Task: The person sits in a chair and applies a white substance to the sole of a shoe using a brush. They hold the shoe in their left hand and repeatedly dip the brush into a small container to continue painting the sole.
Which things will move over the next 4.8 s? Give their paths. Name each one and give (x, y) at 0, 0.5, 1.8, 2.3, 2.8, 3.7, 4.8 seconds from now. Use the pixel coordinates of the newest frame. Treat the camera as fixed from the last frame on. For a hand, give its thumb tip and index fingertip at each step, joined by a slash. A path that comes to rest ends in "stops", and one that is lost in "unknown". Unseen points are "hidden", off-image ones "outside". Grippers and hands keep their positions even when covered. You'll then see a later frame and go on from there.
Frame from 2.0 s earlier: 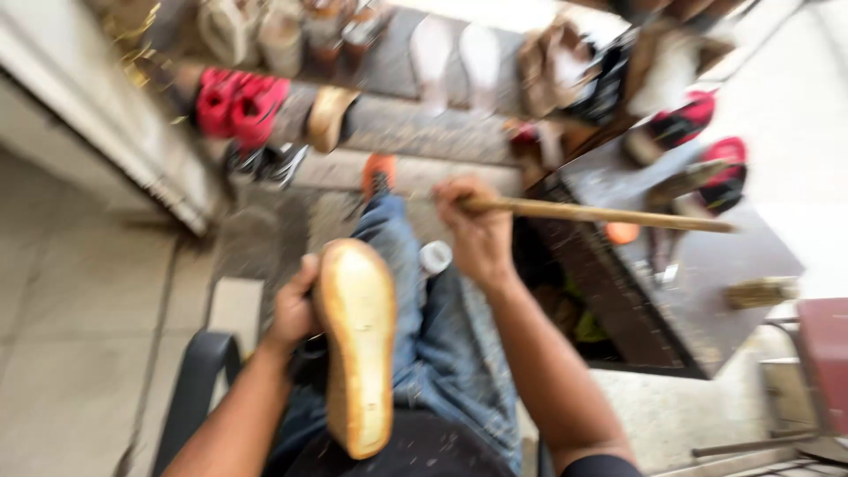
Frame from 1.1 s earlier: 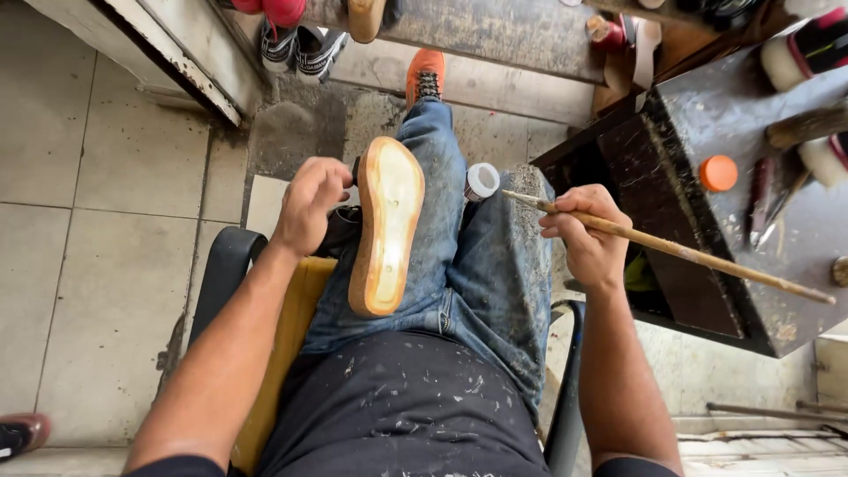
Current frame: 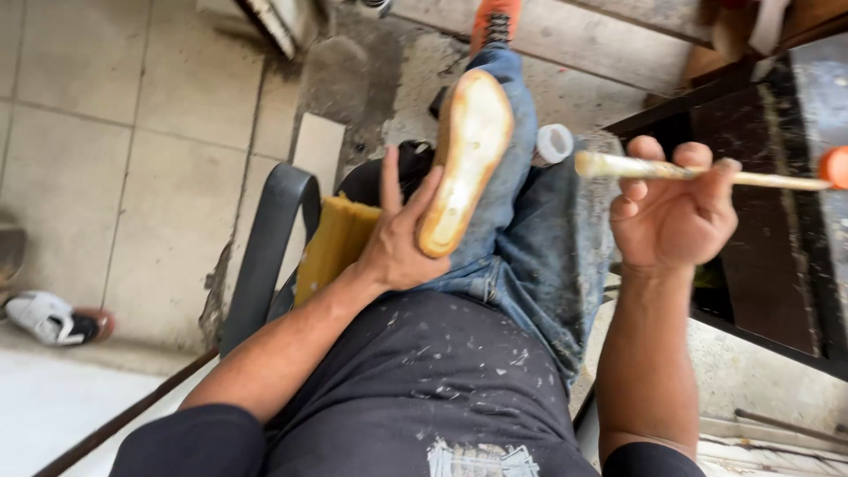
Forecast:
long wooden-handled brush: (709, 174) (637, 172) (658, 146) (615, 151) (625, 361) (625, 363) (683, 163)
right hand: (728, 166)/(686, 160) (499, 197)/(521, 189) (506, 200)/(536, 192) (468, 234)/(497, 219) (496, 280)/(508, 298) (493, 290)/(501, 304) (580, 135)/(606, 142)

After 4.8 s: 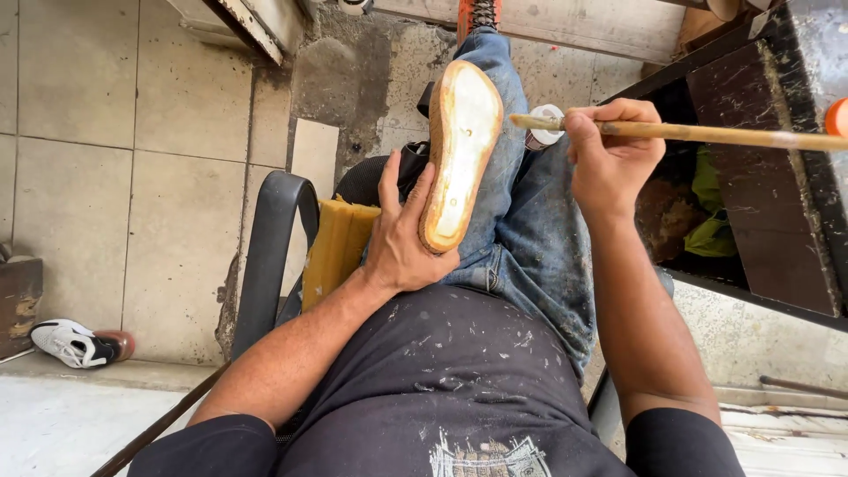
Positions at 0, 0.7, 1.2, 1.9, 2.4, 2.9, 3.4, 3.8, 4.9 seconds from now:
wedge sandal with tan sole: (460, 154) (469, 154) (465, 150) (464, 152) (467, 154) outside outside outside hidden
wedge sandal with tan sole: hidden hidden hidden hidden outside outside outside outside (425, 152)
long wooden-handled brush: (682, 133) (591, 20) (628, 309) (602, 366) (747, 206) (704, 171) (687, 151) (673, 157) (761, 162)
left hand: (449, 248)/(431, 165) (457, 249)/(436, 170) (463, 249)/(437, 163) (459, 248)/(437, 163) (470, 247)/(434, 165) (464, 54)/outside outside outside (402, 221)/(364, 178)
right hand: (572, 113)/(600, 118) (509, 43)/(530, 42) (492, 289)/(499, 300) (497, 307)/(504, 329) (597, 271)/(597, 245) (679, 179)/(662, 179) (661, 172)/(654, 167) (641, 170)/(631, 168) (650, 146)/(665, 141)

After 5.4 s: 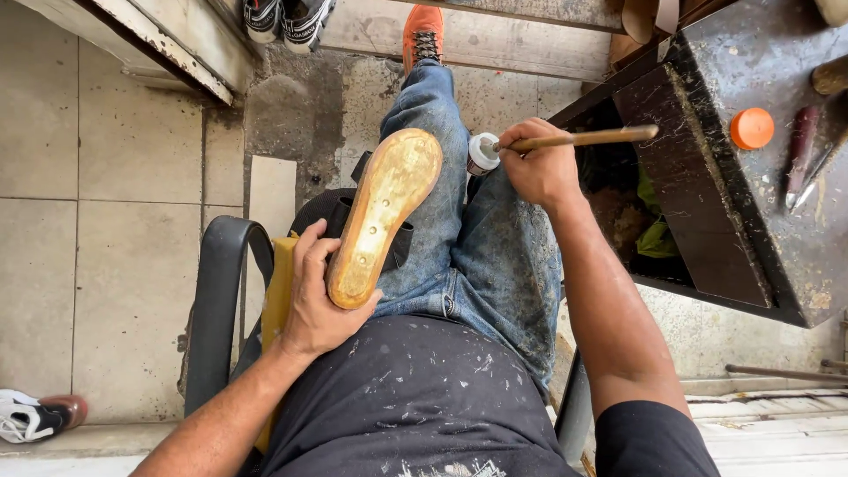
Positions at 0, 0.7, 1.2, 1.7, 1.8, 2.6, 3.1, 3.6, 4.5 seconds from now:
long wooden-handled brush: (574, 139) (592, 146) (578, 145) (593, 154) (582, 156) (584, 113) (590, 111) (566, 212) (586, 162)
right hand: (506, 151)/(503, 144) (572, 152)/(568, 141) (475, 150)/(492, 145) (476, 140)/(493, 145) (465, 145)/(484, 148) (481, 126)/(499, 124) (481, 122)/(503, 121) (424, 211)/(434, 219) (462, 152)/(478, 154)

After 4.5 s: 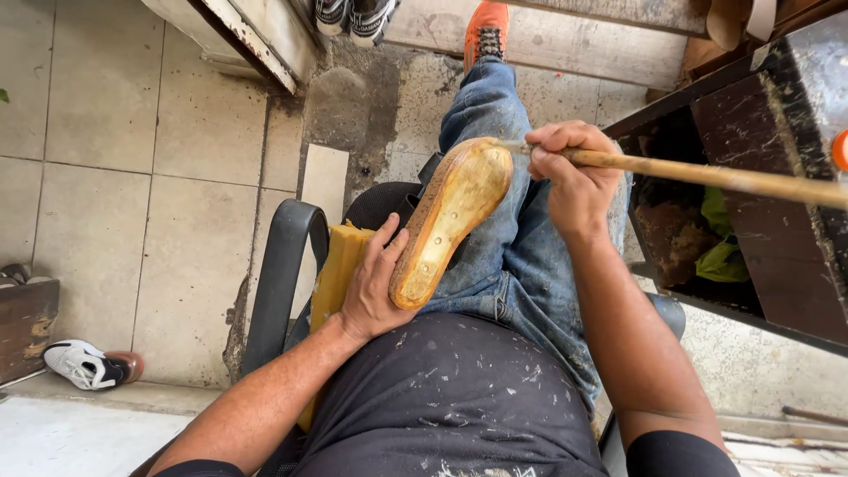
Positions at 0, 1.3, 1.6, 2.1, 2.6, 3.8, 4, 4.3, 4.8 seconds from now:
long wooden-handled brush: (669, 170) (752, 152) (664, 121) (677, 146) (669, 157) (649, 251) (669, 216) (665, 162) (690, 175)
right hand: (533, 151)/(549, 155) (603, 154)/(606, 144) (571, 150)/(574, 140) (630, 140)/(628, 147) (522, 185)/(547, 178) (464, 257)/(485, 265) (523, 173)/(540, 193) (538, 158)/(562, 161) (562, 161)/(587, 171)

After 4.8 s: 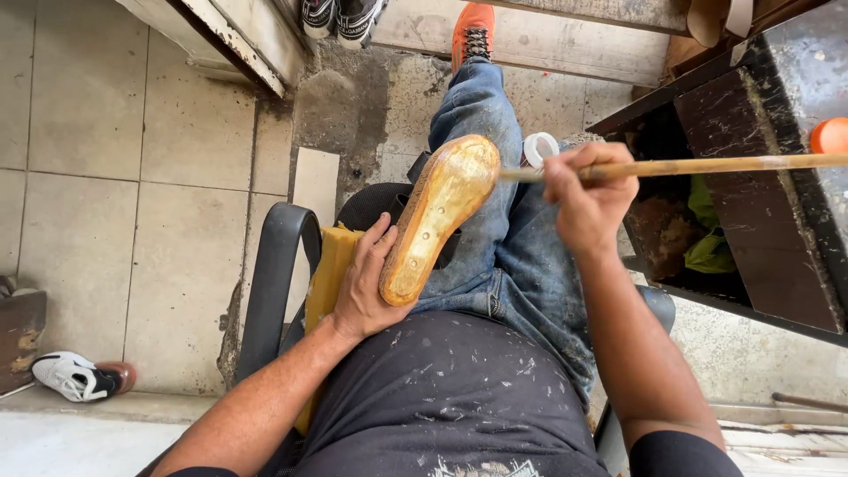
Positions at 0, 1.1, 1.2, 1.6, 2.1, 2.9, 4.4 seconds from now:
long wooden-handled brush: (676, 167) (672, 116) (665, 134) (633, 182) (622, 254) (652, 177) (674, 77)
right hand: (551, 156)/(575, 166) (542, 114)/(566, 116) (534, 150)/(554, 154) (488, 219)/(513, 222) (470, 174)/(476, 190) (513, 172)/(527, 182) (558, 139)/(564, 131)

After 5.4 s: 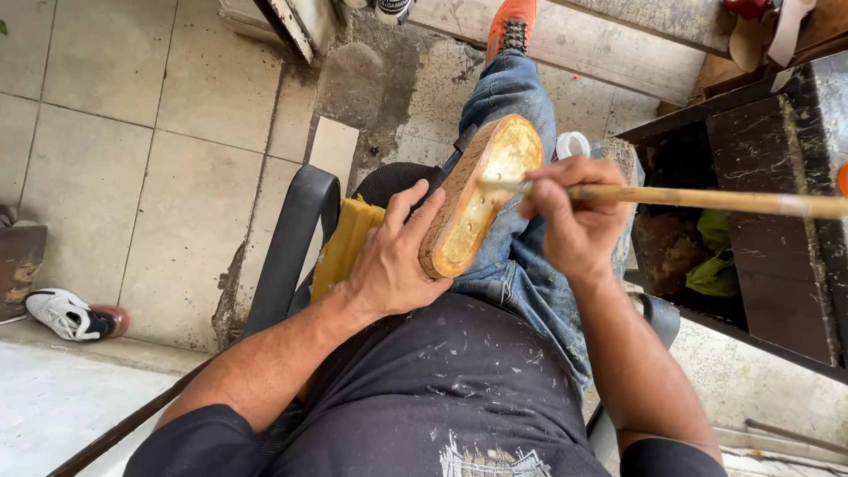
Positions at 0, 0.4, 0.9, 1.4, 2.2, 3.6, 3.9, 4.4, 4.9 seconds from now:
long wooden-handled brush: (669, 196) (653, 210) (678, 195) (671, 270) (658, 258) (675, 271) (681, 271) (672, 226) (770, 143)
left hand: (445, 273)/(440, 194) (446, 274)/(444, 192) (443, 271)/(442, 191) (439, 272)/(435, 196) (440, 275)/(430, 206) (441, 276)/(430, 206) (439, 278)/(429, 206) stops
right hand: (538, 183)/(563, 182) (515, 217)/(539, 219) (541, 180)/(558, 193) (548, 202)/(549, 232) (534, 228)/(547, 234) (557, 221)/(564, 230) (564, 205)/(571, 212) (523, 225)/(526, 224) (662, 138)/(666, 131)

